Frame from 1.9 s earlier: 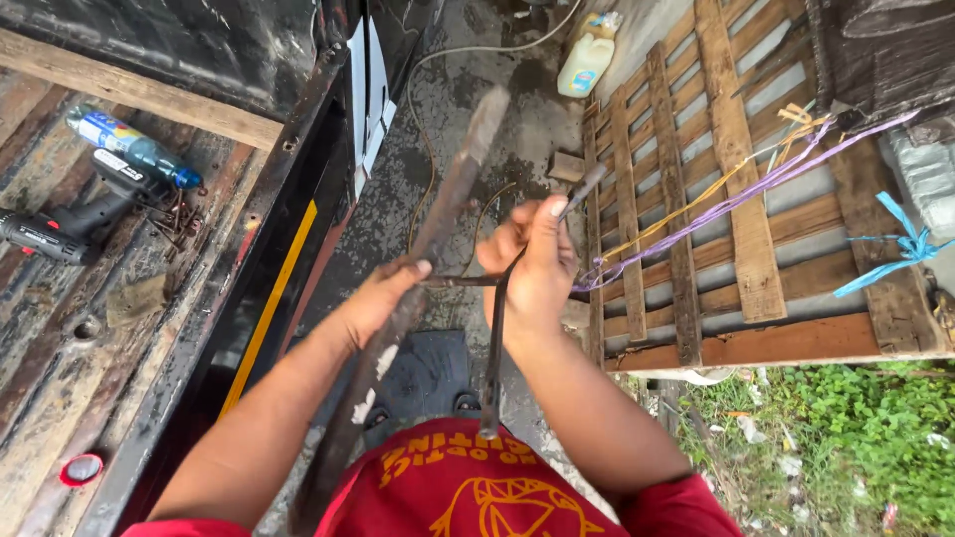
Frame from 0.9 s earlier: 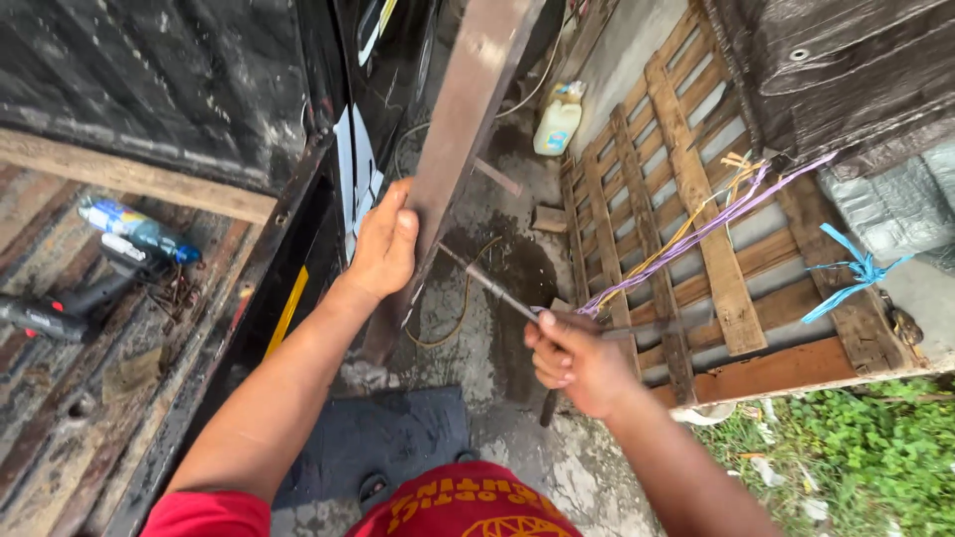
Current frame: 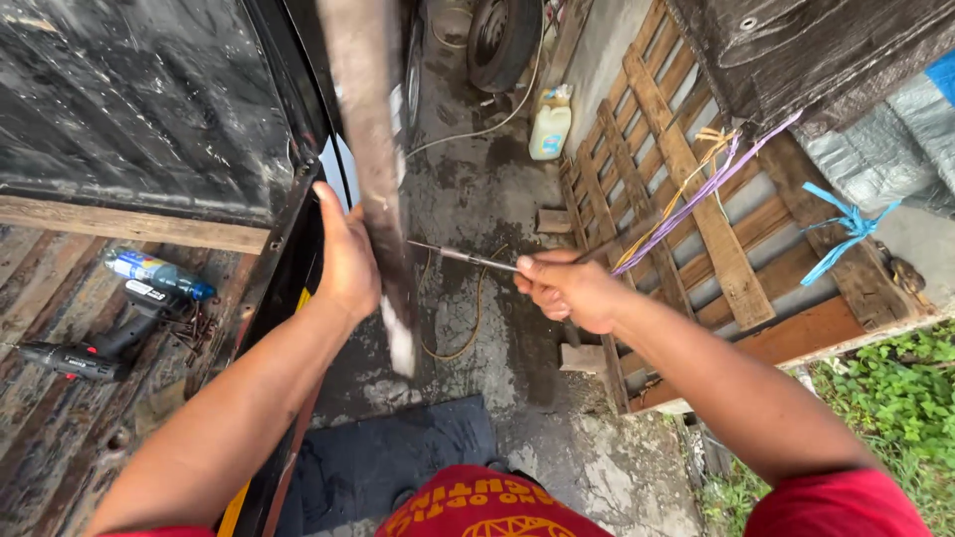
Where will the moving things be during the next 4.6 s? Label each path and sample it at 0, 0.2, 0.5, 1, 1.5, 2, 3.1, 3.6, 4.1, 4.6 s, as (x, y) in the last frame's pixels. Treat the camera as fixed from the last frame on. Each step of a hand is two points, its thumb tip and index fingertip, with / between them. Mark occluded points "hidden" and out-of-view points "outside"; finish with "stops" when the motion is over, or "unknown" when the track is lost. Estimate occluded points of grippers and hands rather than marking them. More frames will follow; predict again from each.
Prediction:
Y-shaped metal socket wrench: (540, 274) (541, 297) (578, 263) (547, 237) (564, 242) (552, 278) (572, 216) (533, 246) (558, 239) (488, 225)
weathered wooden plank with bolts: (370, 157) (243, 300) (400, 220) (284, 284) (388, 145) (385, 239) (292, 64) (359, 146) (366, 228) (199, 137)
left hand: (326, 191)/(396, 195) (345, 199)/(381, 200) (407, 270)/(420, 230) (341, 186)/(372, 198) (419, 269)/(392, 191) (380, 167)/(403, 189) (386, 225)/(383, 187) (305, 40)/(378, 84) (344, 243)/(360, 216) (338, 192)/(319, 148)
right hand: (524, 277)/(528, 292) (519, 291)/(527, 295) (547, 272)/(565, 263) (518, 241)/(535, 239) (533, 229)/(539, 255) (514, 298)/(548, 282) (546, 191)/(542, 229) (498, 250)/(529, 245) (547, 211)/(536, 239) (475, 205)/(471, 230)

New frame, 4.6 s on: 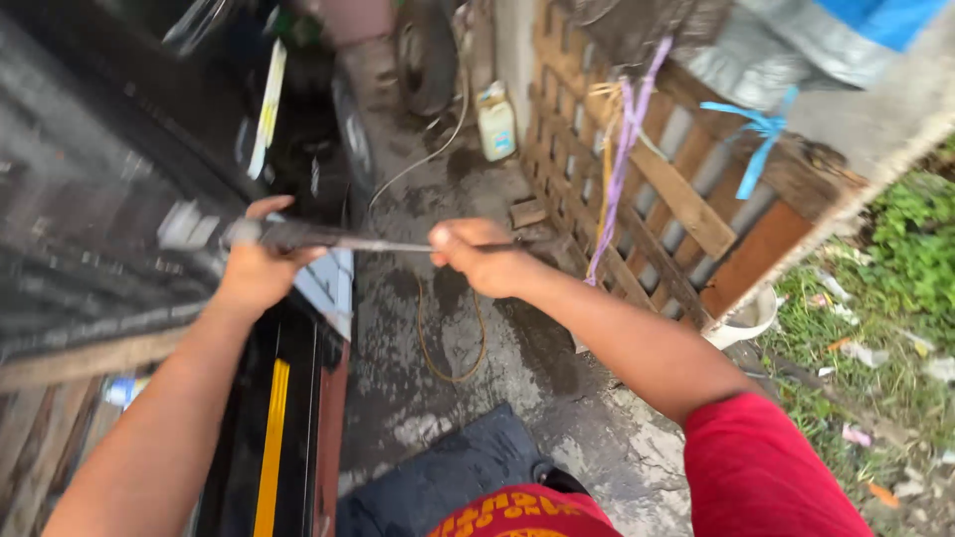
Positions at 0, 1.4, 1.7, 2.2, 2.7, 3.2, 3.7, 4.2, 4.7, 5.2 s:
Y-shaped metal socket wrench: (463, 248) (482, 275) (473, 265) (472, 219) (523, 245) (465, 256) (490, 251) (500, 247) (496, 286) (511, 294)
weathered wooden plank with bolts: (187, 227) (160, 236) (266, 338) (137, 152) (322, 257) (190, 271) (294, 118) (304, 307) (334, 254) (377, 248)
left hand: (321, 247)/(298, 212) (333, 316)/(321, 288) (242, 197)/(272, 188) (201, 214)/(189, 155) (294, 425)/(320, 345) (284, 239)/(314, 253) (309, 188)/(322, 127) (310, 361)/(347, 334) (355, 366)/(363, 338) (381, 387)/(379, 359)
right hand: (444, 231)/(450, 256) (452, 254)/(462, 294) (444, 253)/(456, 268) (444, 197)/(450, 232) (501, 216)/(492, 247) (436, 240)/(446, 260) (470, 227)/(482, 254) (483, 224)/(486, 251) (477, 274)/(489, 284) (505, 274)/(488, 281)

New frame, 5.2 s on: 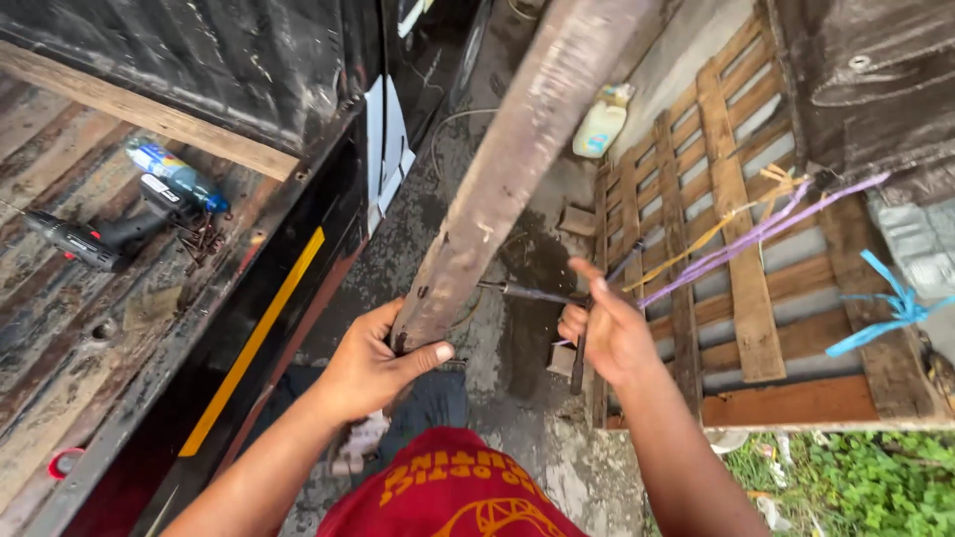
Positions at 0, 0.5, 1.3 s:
Y-shaped metal socket wrench: (588, 304) (616, 339) (621, 358)
weathered wooden plank with bolts: (485, 209) (441, 223) (454, 220)
left hand: (442, 352)/(443, 320) (428, 347)/(431, 339) (436, 362)/(435, 344)
right hand: (591, 282)/(568, 281) (625, 331)/(616, 317) (660, 346)/(693, 302)

